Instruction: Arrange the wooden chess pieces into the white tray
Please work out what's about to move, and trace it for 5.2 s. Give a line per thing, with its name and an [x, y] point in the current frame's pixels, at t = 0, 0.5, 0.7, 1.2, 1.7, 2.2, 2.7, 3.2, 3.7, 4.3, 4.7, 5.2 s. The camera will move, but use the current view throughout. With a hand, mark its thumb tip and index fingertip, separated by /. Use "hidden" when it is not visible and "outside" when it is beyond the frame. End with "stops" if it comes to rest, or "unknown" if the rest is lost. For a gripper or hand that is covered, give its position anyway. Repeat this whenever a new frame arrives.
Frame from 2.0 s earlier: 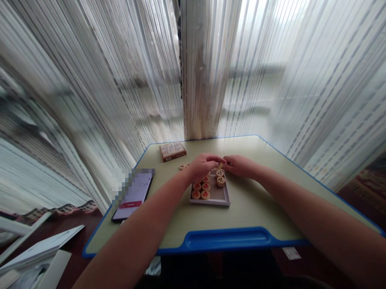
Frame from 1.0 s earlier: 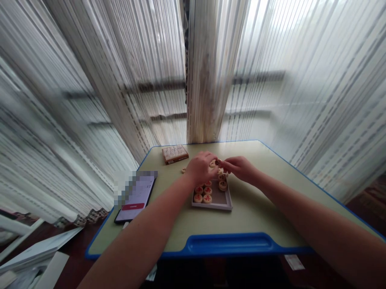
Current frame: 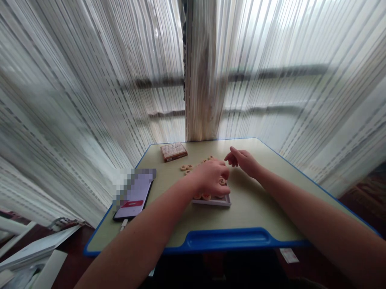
round wooden chess piece with dark character: [219, 181] [222, 192] stops
left hand: [227, 189]/[225, 182] [221, 194]/[219, 192] [221, 195]/[216, 191] [220, 194]/[219, 193] [221, 195]/[217, 190] [223, 195]/[217, 190] [224, 195]/[216, 189] [224, 173]/[214, 174] [206, 161]/[200, 164] [209, 164]/[202, 168] [209, 164]/[202, 168] [200, 157]/[194, 160]
right hand: [229, 145]/[225, 160] [229, 145]/[225, 160] [231, 144]/[226, 161] [230, 145]/[225, 163] [227, 146]/[224, 164] [226, 148]/[224, 163] [226, 148]/[224, 164] [224, 151]/[223, 164] [222, 156]/[224, 166] [220, 160]/[224, 169] [218, 162]/[225, 170] [222, 162]/[223, 165]

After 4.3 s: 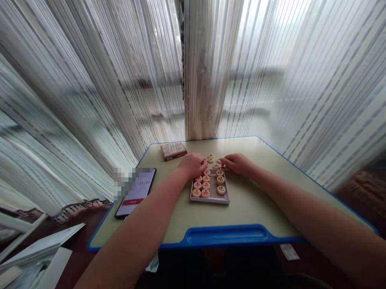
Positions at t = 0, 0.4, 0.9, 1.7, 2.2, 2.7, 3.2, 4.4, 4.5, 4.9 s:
left hand: [208, 163]/[202, 166] [209, 163]/[201, 167] [199, 156]/[194, 159] [189, 168]/[186, 166] [189, 162]/[194, 160] [196, 161]/[203, 160] [199, 163]/[205, 164] [197, 163]/[201, 161] stops
right hand: [219, 159]/[223, 167] [218, 161]/[224, 168] [221, 160]/[222, 163] [225, 168]/[219, 166] [221, 166]/[220, 163] [222, 166]/[218, 161] [222, 163]/[220, 160] [227, 162]/[223, 160] stops

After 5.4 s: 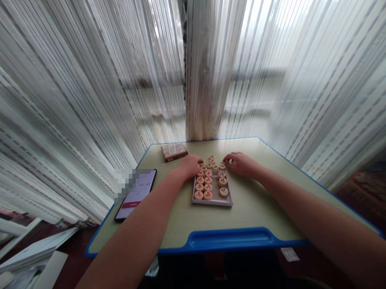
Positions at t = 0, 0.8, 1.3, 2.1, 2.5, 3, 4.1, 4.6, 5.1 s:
round wooden chess piece with dark character: hidden hidden hidden hidden hidden hidden [198, 157] [198, 157] [216, 160]
left hand: [198, 164]/[203, 162] [199, 163]/[202, 162] [189, 167]/[201, 160] [200, 163]/[202, 163] [200, 162]/[199, 161] [198, 161]/[200, 158] [200, 158]/[201, 156] [201, 158]/[200, 155] [222, 160]/[220, 158]

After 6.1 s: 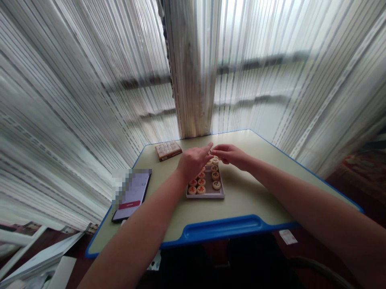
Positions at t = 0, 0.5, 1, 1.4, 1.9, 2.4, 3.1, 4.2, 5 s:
round wooden chess piece with dark character: [210, 153] [212, 153] [219, 156] [219, 165] [219, 165] hidden hidden hidden hidden
round wooden chess piece with dark character: hidden hidden hidden hidden [193, 155] [191, 152] [199, 150] [217, 172] [217, 174]
left hand: [213, 157]/[211, 143] [215, 160]/[212, 148] [197, 146]/[191, 151] [197, 153]/[190, 158] [195, 152]/[189, 154] [194, 151]/[188, 153] [204, 151]/[199, 149] [219, 179]/[220, 171] [216, 178]/[214, 176]
right hand: [211, 151]/[212, 154] [212, 152]/[213, 154] [215, 153]/[226, 163] [212, 163]/[223, 171] [213, 164]/[222, 170] [214, 163]/[220, 169] [215, 158]/[220, 166] stops

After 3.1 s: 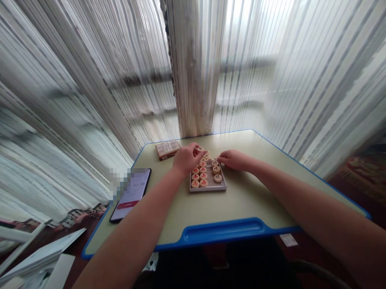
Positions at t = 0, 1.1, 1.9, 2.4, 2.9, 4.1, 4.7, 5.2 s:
round wooden chess piece with dark character: [200, 150] [217, 173] [217, 175] [217, 175] [218, 175] [215, 177] stops
left hand: [206, 151]/[201, 149] [220, 180]/[221, 171] [218, 179]/[215, 177] [220, 179]/[218, 176] [220, 178]/[218, 177] [190, 154]/[189, 157] [185, 164]/[191, 158] [189, 163]/[191, 159]
right hand: [217, 159]/[221, 166] [218, 159]/[220, 164] [217, 159]/[220, 164] [217, 159]/[220, 163] [217, 158]/[220, 163] [221, 156]/[215, 159] [228, 158]/[215, 160] [224, 157]/[215, 160]

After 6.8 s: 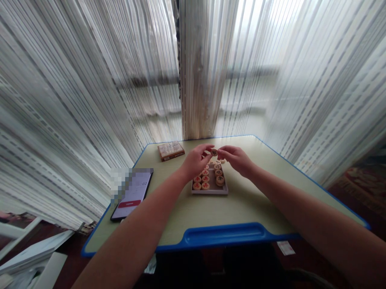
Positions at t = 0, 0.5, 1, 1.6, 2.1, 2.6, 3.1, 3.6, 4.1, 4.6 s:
round wooden chess piece with dark character: [214, 152] [217, 153] [223, 155] [222, 160] hidden hidden hidden hidden hidden hidden
round wooden chess piece with dark character: hidden hidden hidden hidden hidden hidden [190, 157] [210, 156] [216, 157] [222, 156]
left hand: [212, 155]/[215, 147] [203, 152]/[206, 149] [207, 160]/[200, 168] [189, 159]/[198, 156] [196, 162]/[205, 161] [192, 161]/[200, 159] [191, 159]/[191, 159] [212, 160]/[212, 153] [204, 157]/[204, 160] [195, 161]/[193, 166]
right hand: [217, 151]/[217, 155] [220, 152]/[219, 156] [226, 156]/[227, 159] [223, 159]/[218, 157] [218, 162]/[210, 161] [220, 158]/[214, 159] [221, 158]/[216, 160] [216, 155]/[213, 157] [217, 157]/[217, 160] [222, 159]/[222, 164]

